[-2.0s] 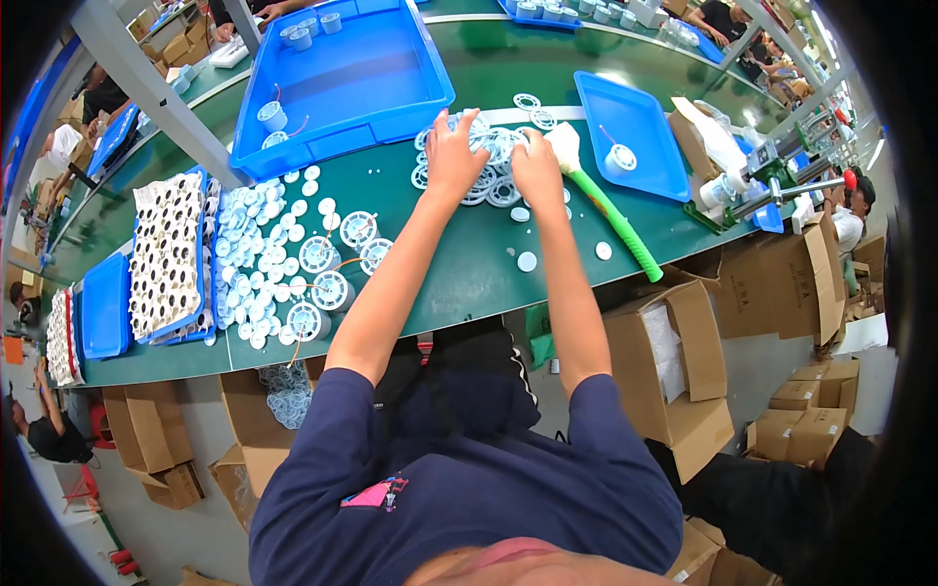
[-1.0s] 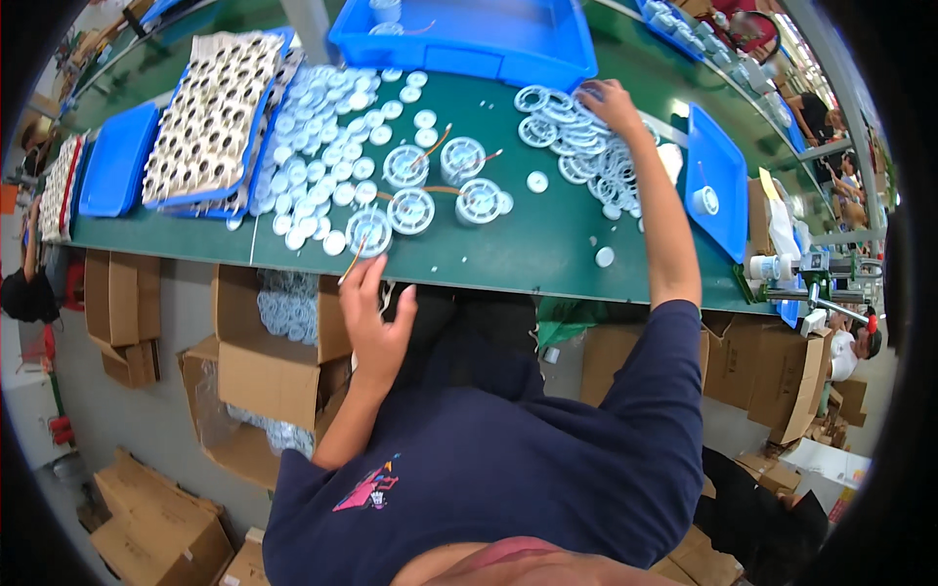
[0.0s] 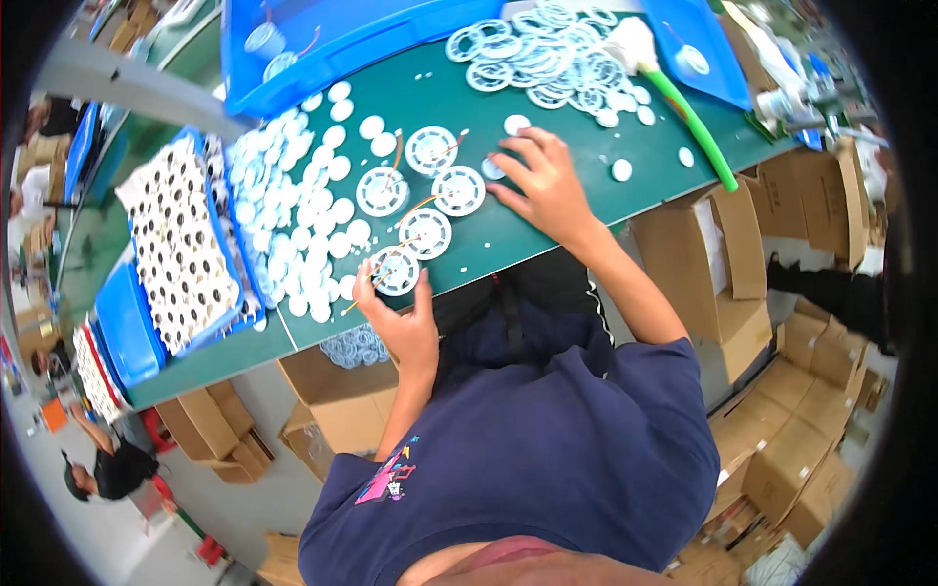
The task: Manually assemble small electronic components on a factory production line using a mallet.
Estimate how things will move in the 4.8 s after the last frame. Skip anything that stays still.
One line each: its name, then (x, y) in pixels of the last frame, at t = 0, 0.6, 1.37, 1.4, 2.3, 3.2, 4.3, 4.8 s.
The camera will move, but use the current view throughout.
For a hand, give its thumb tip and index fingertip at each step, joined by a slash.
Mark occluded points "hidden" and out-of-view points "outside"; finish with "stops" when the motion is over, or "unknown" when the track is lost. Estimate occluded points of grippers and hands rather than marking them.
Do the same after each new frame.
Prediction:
green-handled mallet with wrapped head: (667, 91) (667, 91) (667, 91) (667, 91) (667, 91) (667, 91) (670, 95) (694, 113)
round motor housing with wire: (393, 271) (500, 264) (535, 214) (534, 214) (535, 214) (531, 215) (537, 214) (551, 201)
small white plastic gear: (494, 167) (538, 167) (541, 215) (541, 213) (537, 213) (534, 214) hidden hidden
pale blue spoked plastic ring: hidden hidden hidden hidden (606, 110) (562, 201) (535, 211) (552, 198)
left hand: (421, 277)/(362, 263) (503, 277)/(471, 248) (544, 230)/(507, 183) (542, 230)/(507, 182) (552, 225)/(509, 187) (546, 235)/(511, 190) (552, 230)/(516, 194) (564, 219)/(528, 167)
right hand: (495, 186)/(493, 161) (538, 157)/(534, 159) (540, 227)/(542, 207) (538, 227)/(540, 208) (593, 115)/(597, 100) (561, 224)/(560, 173) (660, 108)/(671, 101) (682, 116)/(683, 132)

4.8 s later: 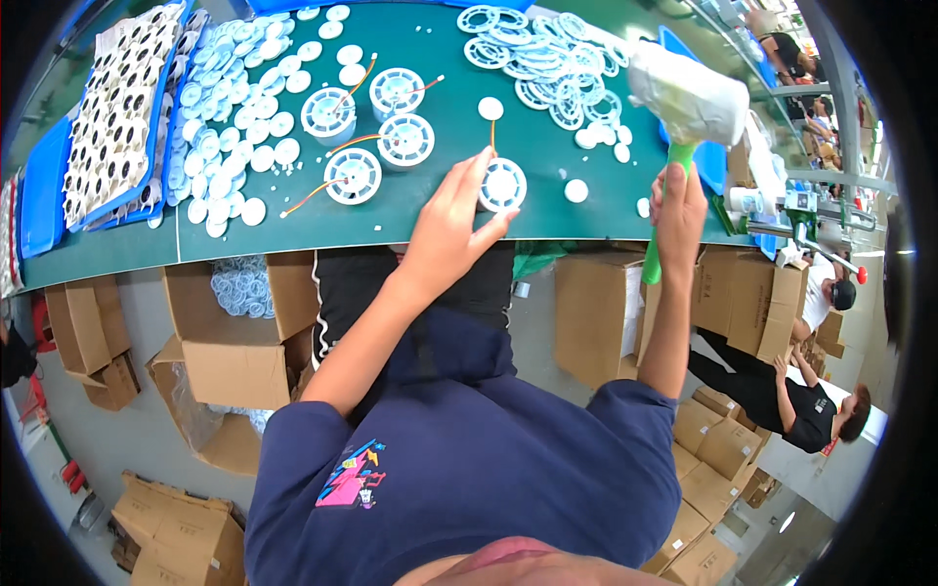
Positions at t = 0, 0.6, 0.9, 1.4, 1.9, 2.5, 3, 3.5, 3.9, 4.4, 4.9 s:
green-handled mallet with wrapped head: (680, 146) (581, 241) (570, 255) (609, 168) (678, 220) (666, 230) (627, 182) (617, 190) stops
round motor housing with wire: (500, 186) (497, 186) (475, 195) (493, 184) (593, 137) (647, 127) (680, 122) stops
round motor housing with wire: (405, 141) (405, 141) (405, 141) (405, 141) (405, 141) (405, 141) (405, 141) (439, 160) (484, 170) stops
small white plastic gear: (576, 190) (576, 190) (576, 190) (576, 190) (576, 190) (576, 190) (576, 190) (565, 188) (489, 167) (493, 173) (491, 174)
small white plastic gear: (490, 108) (490, 108) (490, 108) (490, 108) (490, 108) (490, 108) (490, 108) (490, 108) (490, 108) (488, 99) (398, 90)
pale blue spoked plastic ring: (501, 185) (498, 184) (497, 184) (496, 184) (606, 139) (657, 126) (688, 120) hidden hidden hidden hidden
left hand: (504, 213)/(487, 147) (504, 214)/(479, 135) (491, 214)/(457, 129) (503, 213)/(465, 133) (603, 175)/(613, 117) (697, 157)/(704, 117) (398, 226)/(360, 190) (447, 187)/(417, 138) (488, 200)/(468, 145) (496, 209)/(463, 143) (436, 143)/(379, 100)
right hand: (659, 159)/(654, 176) (588, 269)/(598, 268) (569, 282)/(604, 257) (604, 196)/(626, 206) (646, 231)/(662, 231) (620, 239)/(643, 230) (585, 180)/(612, 163) (557, 200)/(564, 174) (488, 192)/(500, 169) (482, 109)/(482, 96) (401, 84)/(396, 74)

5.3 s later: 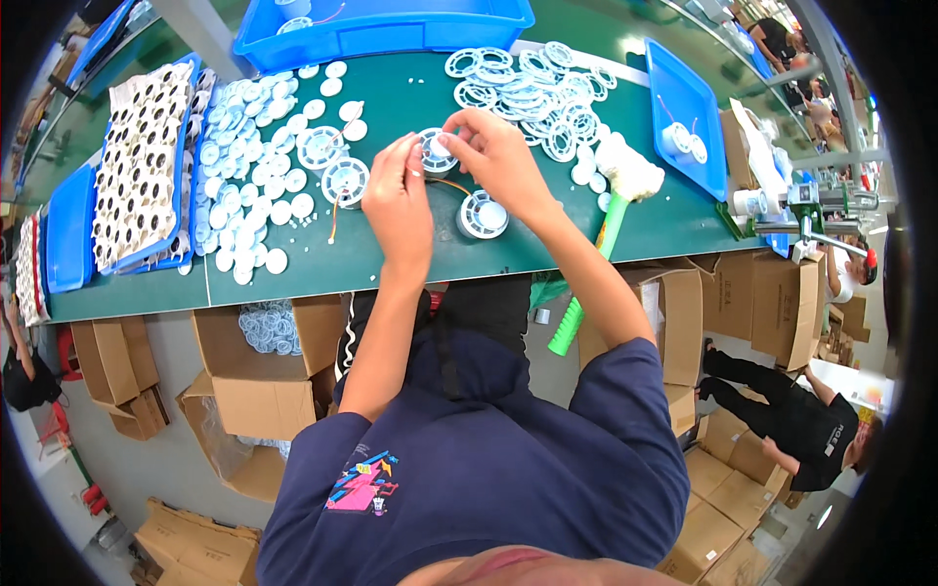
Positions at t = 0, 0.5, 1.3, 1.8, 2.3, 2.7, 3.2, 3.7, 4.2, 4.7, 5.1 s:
green-handled mallet with wrapped head: (611, 220) (611, 220) (611, 220) (611, 220) (611, 220) (611, 220) (611, 220) (623, 226) (630, 241) (598, 297) (586, 231)
round motor housing with wire: (482, 214) (482, 214) (483, 215) (481, 223) (478, 225) (480, 224) (484, 226) (514, 226) (513, 224) (514, 225) (506, 232)
round motor housing with wire: (435, 151) (455, 156) stops
small white plastic gear: (441, 145) (459, 153) stops
pale blue spoked plastic ring: hidden (518, 97) (508, 129) (517, 193) (533, 201) (481, 223) (486, 225) (516, 226) (517, 225) (522, 224) (517, 235)
left hand: (418, 151)/(415, 138) (431, 155)/(432, 144) (498, 238)/(466, 188) (502, 253)/(467, 191) (496, 244)/(469, 197) (492, 254)/(454, 192) (496, 251)/(467, 198) (526, 252)/(509, 198) (525, 251)/(507, 192) (516, 257)/(504, 188) (520, 257)/(484, 181)
right hand: (448, 138)/(452, 130) (515, 105)/(517, 91) (533, 134)/(527, 116) (517, 214)/(539, 172) (517, 229)/(536, 186) (470, 251)/(490, 199) (469, 250)/(493, 207) (617, 213)/(639, 207) (601, 252)/(608, 227) (592, 279)/(593, 252) (580, 233)/(578, 200)

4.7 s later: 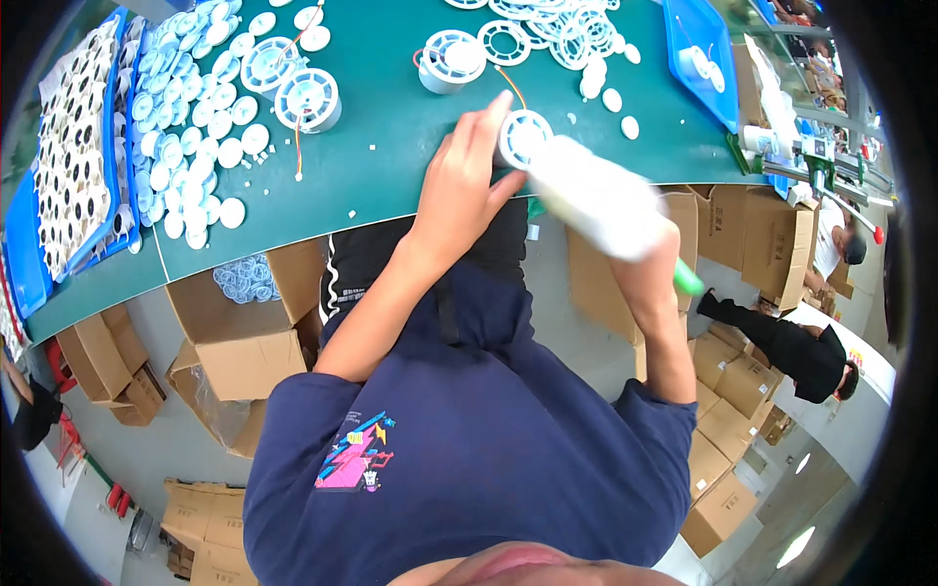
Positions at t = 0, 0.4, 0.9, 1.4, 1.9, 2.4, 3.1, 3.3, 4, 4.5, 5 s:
green-handled mallet with wrapped head: (623, 227) (616, 151) (601, 127) (594, 106) stops
round motor housing with wire: (525, 141) (515, 149) (522, 149) (592, 129) (717, 89) stops
round motor housing with wire: (451, 60) (451, 60) (451, 60) (451, 60) (451, 60) (442, 94) (445, 99) (442, 95) (418, 161) stops
small white plastic gear: (462, 56) (462, 56) (462, 56) (462, 56) (462, 56) (447, 96) (439, 101) (436, 100) (410, 165) (409, 167) hidden
small white plastic gear: (629, 127) (629, 127) (629, 127) (629, 127) (629, 127) (641, 125) (481, 118) stops
pale blue spoked plastic ring: (526, 139) (520, 151) (518, 147) (569, 125) (715, 86) hidden hidden hidden hidden hidden hidden
pale blue spoked plastic ring: (503, 42) (503, 42) (503, 42) (503, 42) (503, 42) (503, 42) (503, 42) (482, 30) (473, 165) (475, 164) (419, 160)
left hand: (518, 176)/(504, 97) (522, 176)/(480, 89) (521, 178)/(497, 123) (545, 164)/(533, 105) (481, 106)/(413, 43) (443, 128)/(424, 68) (454, 128)/(425, 69) (453, 124)/(421, 68) (430, 183)/(395, 128) (431, 187)/(382, 130) (431, 185)/(382, 132)
right hand: (608, 204)/(610, 173) (598, 152)/(596, 114) (576, 140)/(590, 123) (549, 144)/(577, 89) (696, 84)/(720, 84) (628, 134)/(630, 116) (495, 105)/(489, 89) (474, 46)/(485, 35) (487, 156)/(500, 153) (453, 197)/(476, 127) (414, 196)/(422, 130)

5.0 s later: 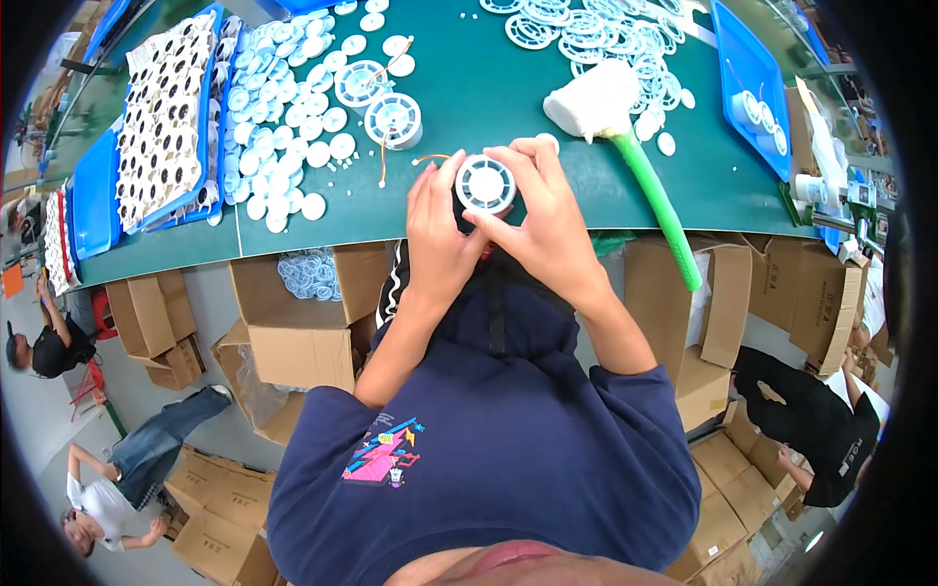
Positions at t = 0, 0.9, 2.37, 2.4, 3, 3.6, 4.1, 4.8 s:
green-handled mallet with wrapped head: (630, 149) (653, 147) (559, 146) (565, 149) (596, 112) stops
round motor housing with wire: (485, 186) (492, 179) (481, 181) (480, 182) (566, 194) (784, 157) stops
round motor housing with wire: (393, 120) (393, 120) (393, 120) (393, 120) (393, 120) (393, 120) (461, 144) (469, 141)
small white plastic gear: hidden hidden hidden hidden (665, 141) (665, 141) (650, 127) (483, 140)
pale blue spoked plastic ring: (485, 183) (496, 175) (499, 176) (498, 178) (557, 194) (784, 154) hidden hidden
left hand: (496, 209)/(456, 155) (508, 202)/(468, 143) (512, 206)/(443, 130) (510, 207)/(442, 131) (554, 222)/(530, 162) (436, 171)/(378, 128) (454, 184)/(438, 128) (482, 173)/(435, 107)
right hand: (479, 216)/(491, 157) (640, 165)/(639, 142) (567, 173)/(568, 124) (571, 175)/(573, 128) (550, 222)/(567, 146) (775, 150)/(796, 150) (648, 140)/(638, 115) (496, 164)/(496, 140)

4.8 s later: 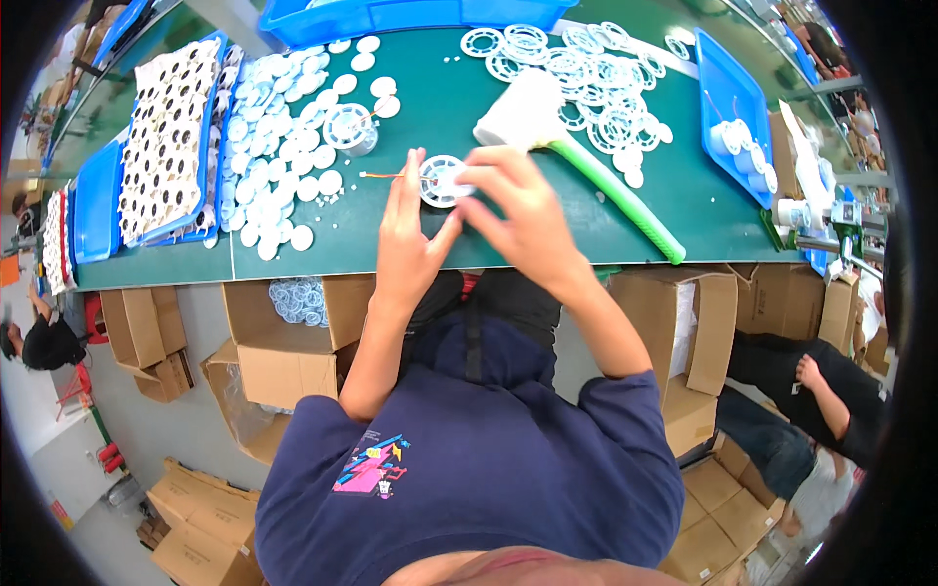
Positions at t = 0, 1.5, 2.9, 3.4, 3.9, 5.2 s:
green-handled mallet with wrapped head: (572, 154) (572, 154) (555, 151) (564, 242) (513, 165) (523, 131)
round motor housing with wire: (443, 182) (443, 193) (444, 194) (442, 194) (444, 197) (723, 130)
pale blue spoked plastic ring: hidden (440, 192) (442, 193) (440, 193) (441, 198) (725, 128)
left hand: (458, 211)/(414, 148) (459, 220)/(428, 161) (471, 218)/(416, 160) (460, 218)/(414, 151) (471, 219)/(409, 157) (350, 150)/(330, 105)
right hand: (469, 204)/(469, 181) (454, 222)/(460, 167) (539, 171)/(551, 153) (550, 258)/(565, 216) (494, 197)/(512, 148) (709, 129)/(730, 116)

